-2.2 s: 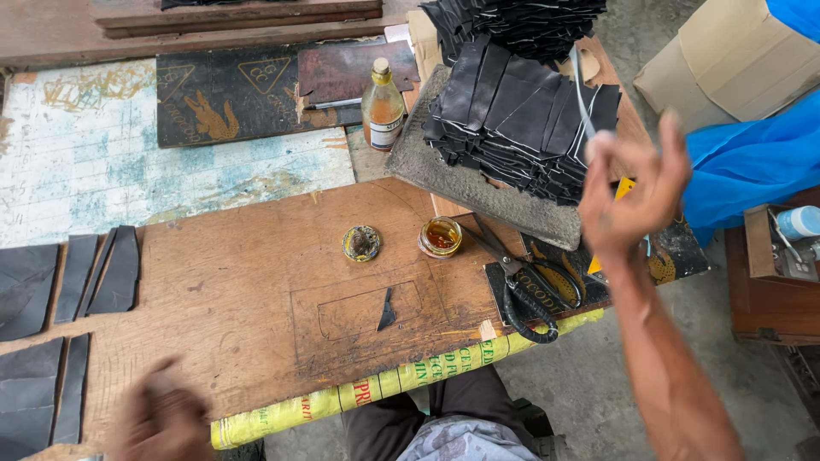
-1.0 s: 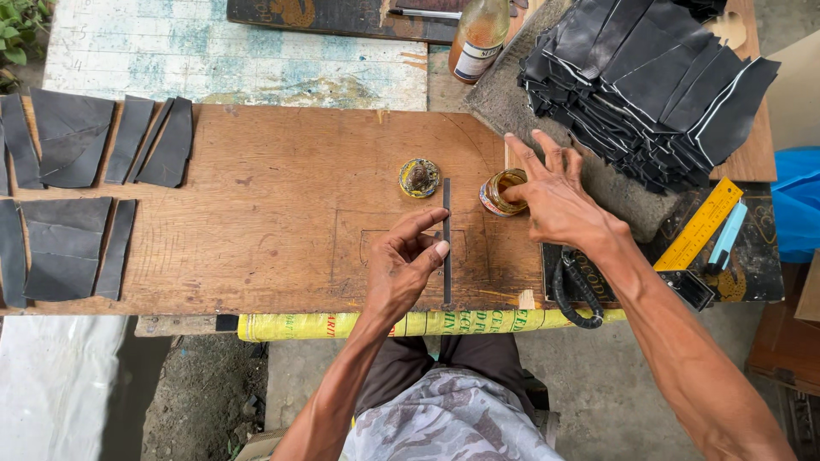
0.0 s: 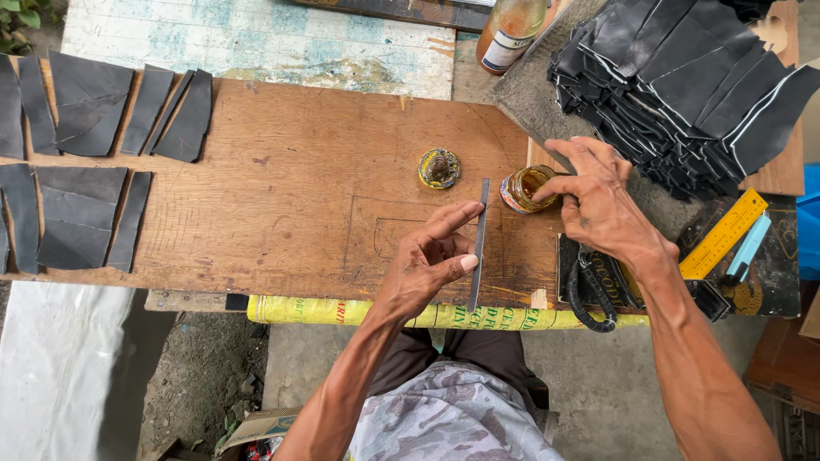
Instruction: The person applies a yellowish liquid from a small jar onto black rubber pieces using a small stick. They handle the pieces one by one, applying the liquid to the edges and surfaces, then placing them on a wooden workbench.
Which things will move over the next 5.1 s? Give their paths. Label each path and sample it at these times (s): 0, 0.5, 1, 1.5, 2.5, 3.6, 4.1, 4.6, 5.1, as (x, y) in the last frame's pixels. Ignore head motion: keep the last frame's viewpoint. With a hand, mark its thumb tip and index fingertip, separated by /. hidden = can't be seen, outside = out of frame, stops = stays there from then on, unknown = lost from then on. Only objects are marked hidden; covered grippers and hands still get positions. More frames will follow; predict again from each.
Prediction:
thin black rubber strip: (479, 245) (487, 250) (489, 253) (489, 249) (494, 238) (464, 212) (463, 214) (472, 210) (473, 207)
left hand: (477, 265)/(478, 208) (482, 269)/(485, 208) (485, 274)/(491, 213) (484, 271)/(486, 207) (493, 274)/(488, 196) (470, 252)/(449, 173) (470, 258)/(451, 175) (478, 262)/(458, 172) (482, 259)/(461, 166)
right hand: (574, 209)/(540, 204) (521, 218)/(528, 194) (498, 231)/(505, 194) (503, 246)/(500, 210) (510, 245)/(508, 199) (545, 225)/(532, 200) (567, 215)/(540, 190) (548, 217)/(536, 213) (496, 271)/(487, 238)

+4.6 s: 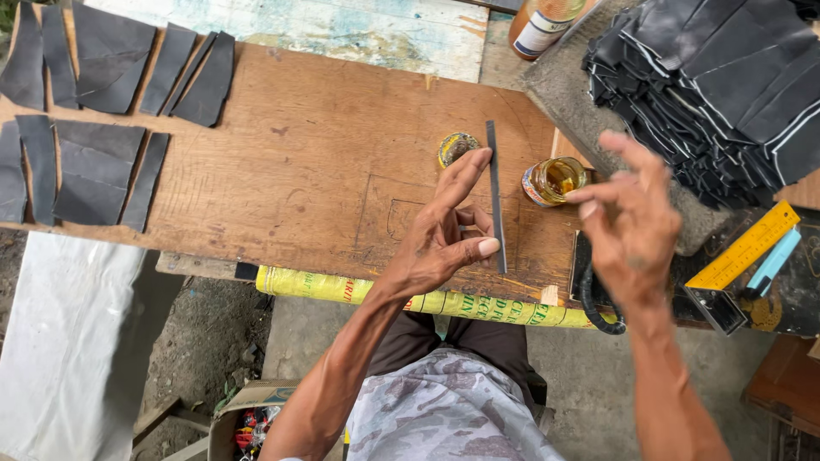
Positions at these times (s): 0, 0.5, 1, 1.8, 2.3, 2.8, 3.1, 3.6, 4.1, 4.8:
thin black rubber strip: (496, 196) (498, 193) (496, 192) (492, 191) (518, 255) (498, 182) (524, 192) (528, 239) (486, 244) (497, 242)
left hand: (499, 251)/(484, 154) (504, 247)/(488, 149) (500, 241)/(482, 148) (497, 237)/(481, 146) (503, 298)/(521, 197) (498, 232)/(463, 152) (421, 211)/(385, 164) (491, 255)/(511, 206) (486, 252)/(489, 221) (493, 262)/(498, 206)
right hand: (575, 208)/(563, 203) (518, 261)/(511, 226) (508, 274)/(507, 240) (532, 318)/(517, 272) (622, 196)/(620, 136) (532, 247)/(586, 196) (602, 208)/(646, 95) (577, 240)/(552, 117) (589, 215)/(555, 186) (591, 211)/(561, 199)

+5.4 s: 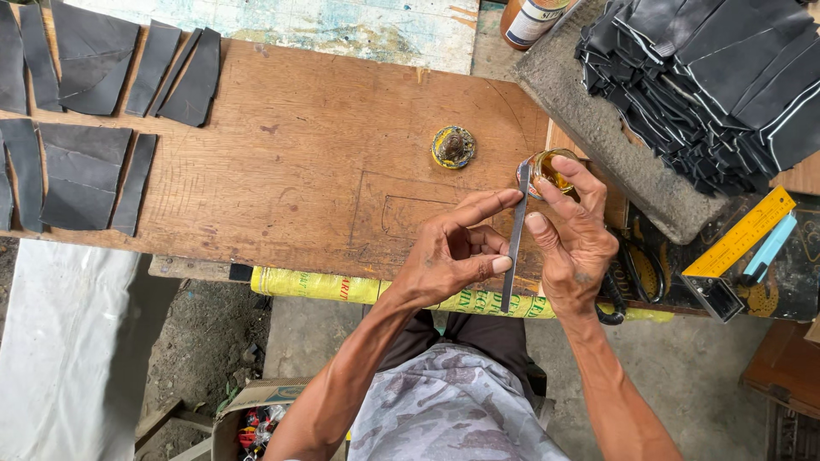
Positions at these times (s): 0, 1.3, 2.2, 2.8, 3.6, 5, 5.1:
thin black rubber strip: (515, 237) (519, 243) (519, 229) (516, 221) (514, 218) (506, 202) (505, 200)
left hand: (507, 267)/(516, 195) (509, 273)/(524, 203) (512, 264)/(520, 190) (511, 258)/(511, 179) (508, 254)/(505, 173) (507, 257)/(496, 159) (507, 255)/(495, 157)
right hand: (527, 217)/(537, 185) (562, 202)/(560, 173) (529, 263)/(533, 202) (535, 268)/(521, 230) (537, 261)/(519, 237) (519, 265)/(515, 224) (520, 272)/(515, 235)

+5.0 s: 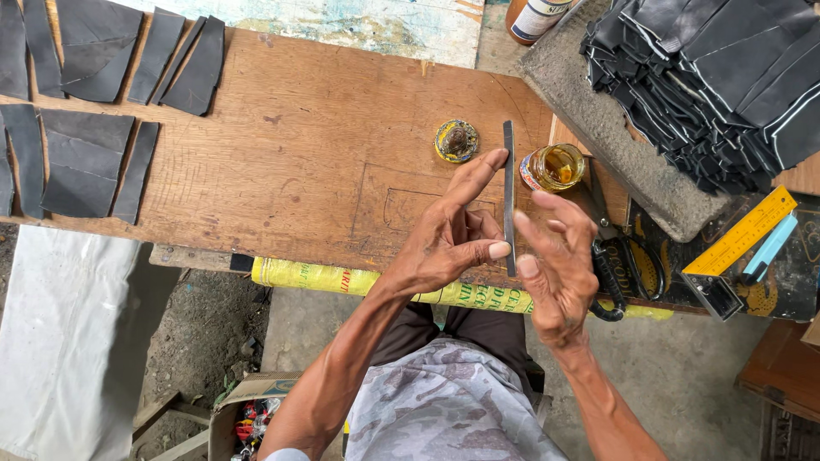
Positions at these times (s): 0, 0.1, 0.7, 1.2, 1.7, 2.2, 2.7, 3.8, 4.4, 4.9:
thin black rubber strip: (509, 199) (507, 196) (504, 194) (504, 197) (517, 221) (476, 171) (471, 207) (219, 167) (155, 174) (152, 170)
left hand: (510, 255)/(499, 154) (509, 253)/(497, 152) (504, 247)/(491, 148) (502, 250)/(492, 153) (503, 272)/(509, 173) (488, 220)/(451, 133) (426, 185)/(401, 140) (194, 224)/(172, 227) (144, 227)/(143, 213) (147, 228)/(145, 210)
right hand: (522, 262)/(517, 221) (522, 269)/(517, 232) (509, 283)/(514, 253) (547, 302)/(528, 247) (548, 249)/(529, 195) (552, 285)/(553, 240) (519, 256)/(559, 186) (426, 233)/(450, 153) (384, 263)/(380, 204) (393, 265)/(391, 209)

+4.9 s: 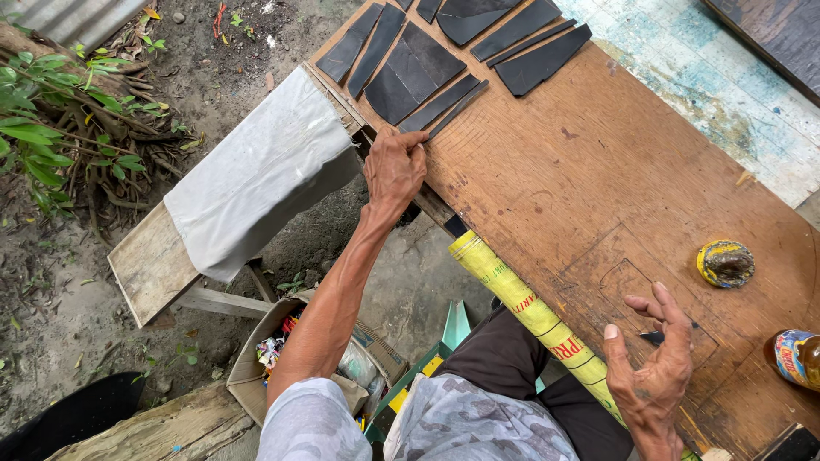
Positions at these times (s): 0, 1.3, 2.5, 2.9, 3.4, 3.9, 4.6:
thin black rubber strip: (455, 111) (461, 137) (479, 141) (438, 113) (431, 115) (436, 117) (444, 108)
left hand: (413, 149)/(422, 135) (458, 140)/(478, 124) (459, 180)/(457, 184) (399, 142)/(392, 158) (393, 140)/(390, 155) (395, 140)/(383, 160) (359, 90)/(374, 112)
right hand: (612, 330)/(660, 288) (671, 371)/(723, 340) (523, 189)/(544, 136) (473, 148)/(480, 89) (452, 136)/(443, 70) (455, 141)/(437, 75) (464, 139)/(456, 70)

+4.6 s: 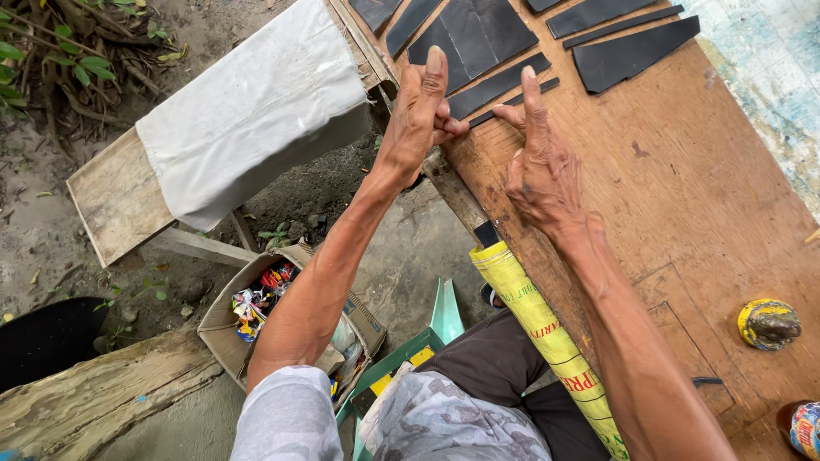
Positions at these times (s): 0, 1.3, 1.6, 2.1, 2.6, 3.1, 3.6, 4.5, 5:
wide tapered black rubber piece: hidden outside outside outside (791, 441) (814, 446) outside outside outside
left hand: (424, 72)/(430, 97) (701, 360)/(703, 348) (700, 352)/(677, 368) outside (807, 456)/outside outside outside outside outside
right hand: (530, 150)/(549, 69) outside outside outside outside outside outside outside outside

